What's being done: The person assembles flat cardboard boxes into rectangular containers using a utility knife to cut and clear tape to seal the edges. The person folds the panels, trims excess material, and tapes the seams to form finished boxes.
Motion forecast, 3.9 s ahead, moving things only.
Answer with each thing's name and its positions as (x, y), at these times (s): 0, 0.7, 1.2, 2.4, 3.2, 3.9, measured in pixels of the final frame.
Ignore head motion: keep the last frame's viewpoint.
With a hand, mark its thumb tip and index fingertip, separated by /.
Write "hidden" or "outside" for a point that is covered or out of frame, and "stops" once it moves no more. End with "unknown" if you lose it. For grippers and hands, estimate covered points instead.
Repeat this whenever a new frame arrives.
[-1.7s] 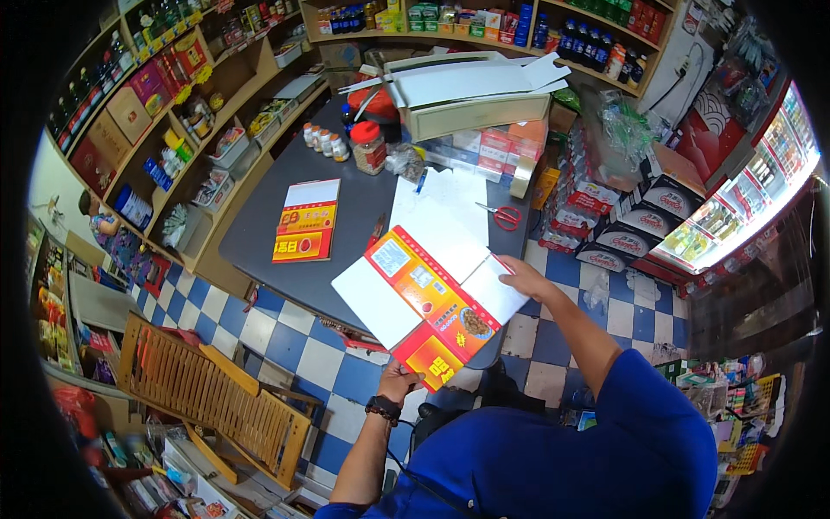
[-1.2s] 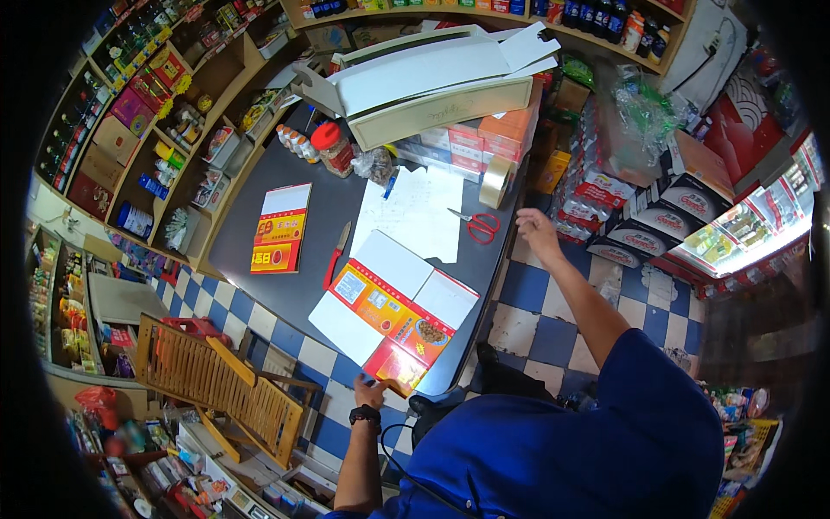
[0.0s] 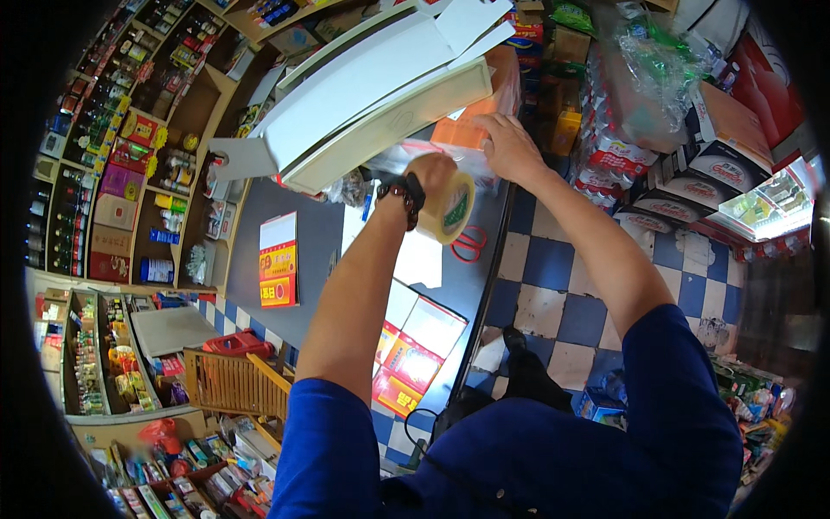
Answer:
flattened red and yellow cardboard box: (412, 345) (412, 345) (385, 336) (388, 385) (387, 372) (407, 370)
roll of clear tape: (449, 208) (380, 369) (407, 414) (369, 440) (357, 427) (390, 446)
left hand: (446, 191)/(446, 179) (388, 334)/(391, 333) (412, 385)/(415, 382) (353, 418)/(359, 413) (366, 418)/(348, 403) (388, 418)/(384, 423)
right hand: (489, 140)/(478, 118) (461, 288)/(456, 280) (464, 317)/(469, 312) (396, 378)/(396, 368) (344, 388)/(349, 386) (344, 308)/(348, 305)

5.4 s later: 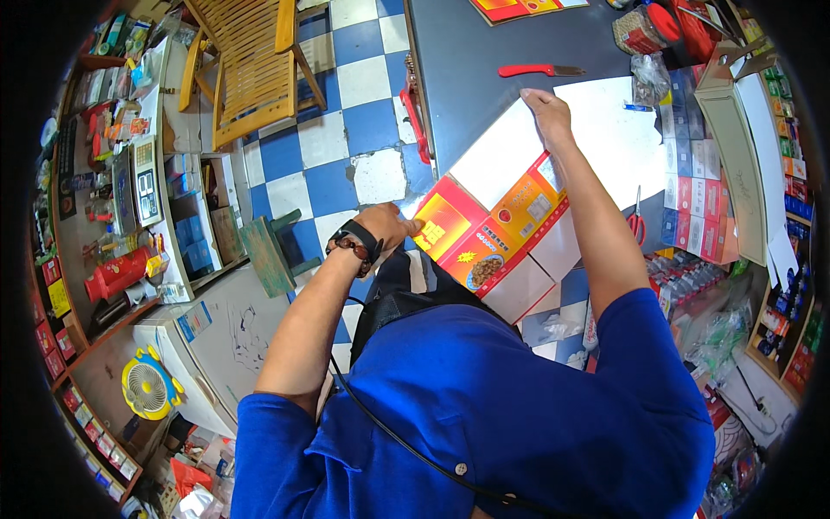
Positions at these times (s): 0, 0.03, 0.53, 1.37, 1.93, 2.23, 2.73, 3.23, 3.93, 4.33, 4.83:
roll of clear tape: (381, 252) (381, 252) (385, 250) (387, 258) (388, 264) (388, 259) (389, 258) (384, 257) (389, 256) (384, 267) (378, 281)
left hand: (424, 222)/(391, 220) (424, 222)/(390, 219) (423, 221)/(389, 213) (455, 206)/(425, 182) (424, 232)/(394, 218) (427, 229)/(395, 215) (431, 225)/(393, 215) (429, 222)/(391, 214) (428, 222)/(392, 215) (424, 226)/(393, 210) (407, 238)/(382, 227)

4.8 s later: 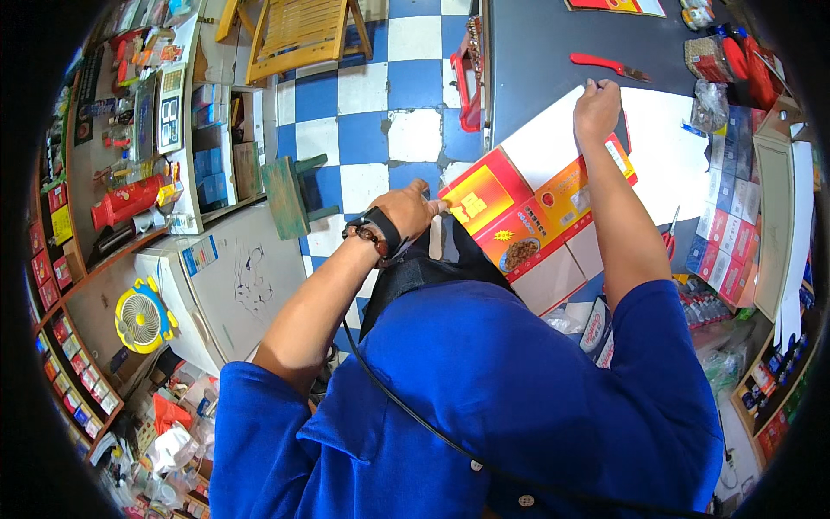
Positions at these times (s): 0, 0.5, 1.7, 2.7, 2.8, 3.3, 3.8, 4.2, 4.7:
flattened red and yellow cardboard box: (542, 201) (542, 204) (552, 193) (558, 188) (567, 185) stops
roll of clear tape: (405, 243) (410, 236) (424, 216) (411, 213) (410, 213) (418, 215) (422, 213) (423, 220) (420, 221)
red-handled scissors: (670, 236) (670, 236) (670, 236) (670, 236) (670, 236) (660, 243) (475, 242) (474, 234) (469, 223)
left hand: (444, 203)/(419, 187) (442, 200)/(423, 190) (452, 188)/(451, 190) (430, 189)/(430, 191) (428, 186)/(430, 188) (439, 186)/(443, 189) (443, 186)/(444, 188) stops
right hand: (590, 80)/(600, 84) (591, 80)/(600, 84) (544, 132)/(563, 105) (633, 156)/(640, 147) (660, 206)/(663, 202) (654, 247)/(671, 241) (471, 257)/(479, 234) (459, 243)/(469, 230) (454, 224)/(463, 216)

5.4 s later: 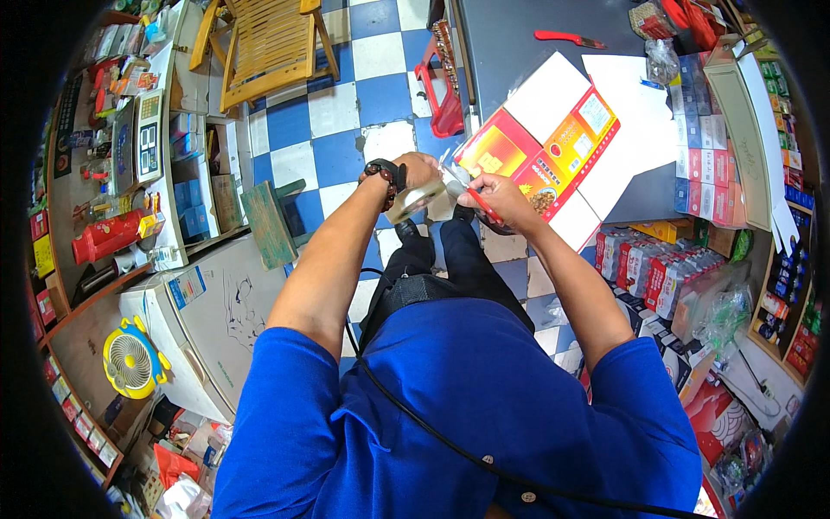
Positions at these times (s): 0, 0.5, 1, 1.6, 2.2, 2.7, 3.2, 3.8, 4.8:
flattened red and yellow cardboard box: (551, 149) (551, 149) (551, 149) (551, 149) (551, 149) (551, 149) (551, 149) (556, 150) (644, 166)
roll of clear tape: (416, 199) (390, 205) (424, 151) (682, 200) (714, 233) (697, 201) (707, 211) stops
red-handled scissors: (473, 195) (466, 221) (632, 180) (648, 175) stops
left hand: (442, 177)/(441, 181) (410, 185)/(410, 187) (419, 146)/(428, 128) (667, 200)/(675, 185) (697, 226)/(703, 192) (706, 201)/(694, 182) (566, 161)/(554, 144) (494, 156)/(491, 148) (582, 145)/(575, 129)
right hand: (460, 198)/(467, 194) (459, 233)/(462, 211) (631, 187)/(639, 179) (687, 201)/(686, 188) (724, 234)/(727, 235) (730, 208)/(739, 209) (697, 198)/(702, 188) (595, 174)/(600, 155) (715, 139)/(716, 134)

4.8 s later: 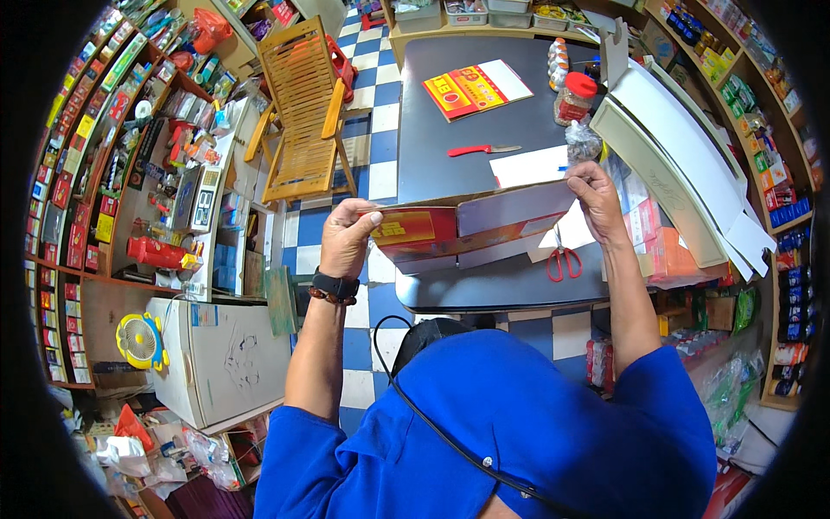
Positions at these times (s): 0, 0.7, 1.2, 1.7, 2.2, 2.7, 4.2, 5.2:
flattened red and yellow cardboard box: (469, 227) (457, 208) (460, 227) (459, 238) stops
left hand: (376, 214)/(372, 206) (350, 165)/(354, 161) (382, 278)/(382, 274) (380, 292)/(384, 291) (357, 285)/(365, 272) (412, 293)/(416, 287) (418, 277)/(412, 276) (423, 280)/(411, 272)
right hand: (570, 181)/(573, 176) (576, 144)/(568, 145) (534, 288)/(529, 282) (512, 311)/(508, 296) (508, 308)/(505, 301) (497, 305)/(496, 299) (489, 296)/(496, 294) (518, 298)/(519, 287)

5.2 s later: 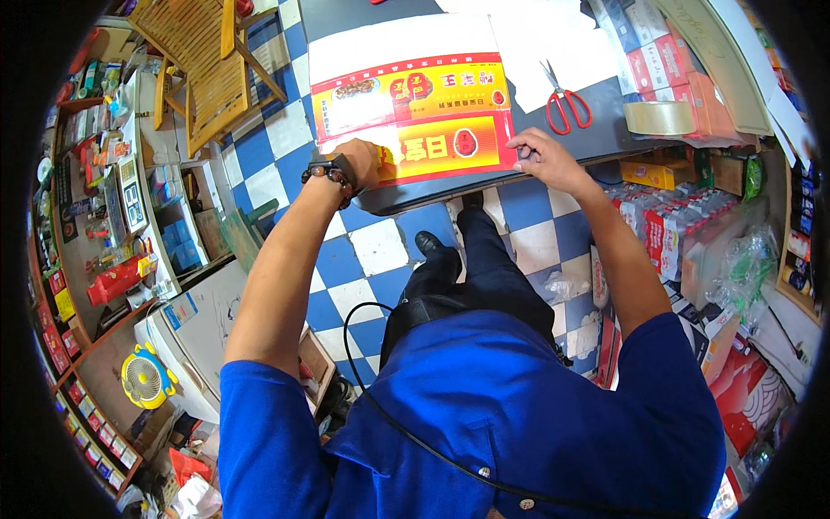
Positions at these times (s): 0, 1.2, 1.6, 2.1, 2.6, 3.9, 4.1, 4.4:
flattened red and yellow cardboard box: (415, 101) (393, 108) (388, 108) (389, 107) (395, 105) (398, 105) (411, 111) (393, 112)
left hand: (381, 170)/(364, 164) (312, 210)/(309, 175) (321, 194)/(319, 185) (319, 183)/(319, 179) (330, 173)/(332, 157) (319, 167)/(332, 167) (312, 170)/(325, 170) (310, 179)/(293, 160)
right hand: (515, 164)/(513, 149) (362, 177)/(367, 163) (353, 181)/(368, 163) (341, 180)/(364, 155) (340, 180)/(361, 155) (417, 141)/(430, 136) (520, 162)/(524, 162) (495, 162)/(488, 167)

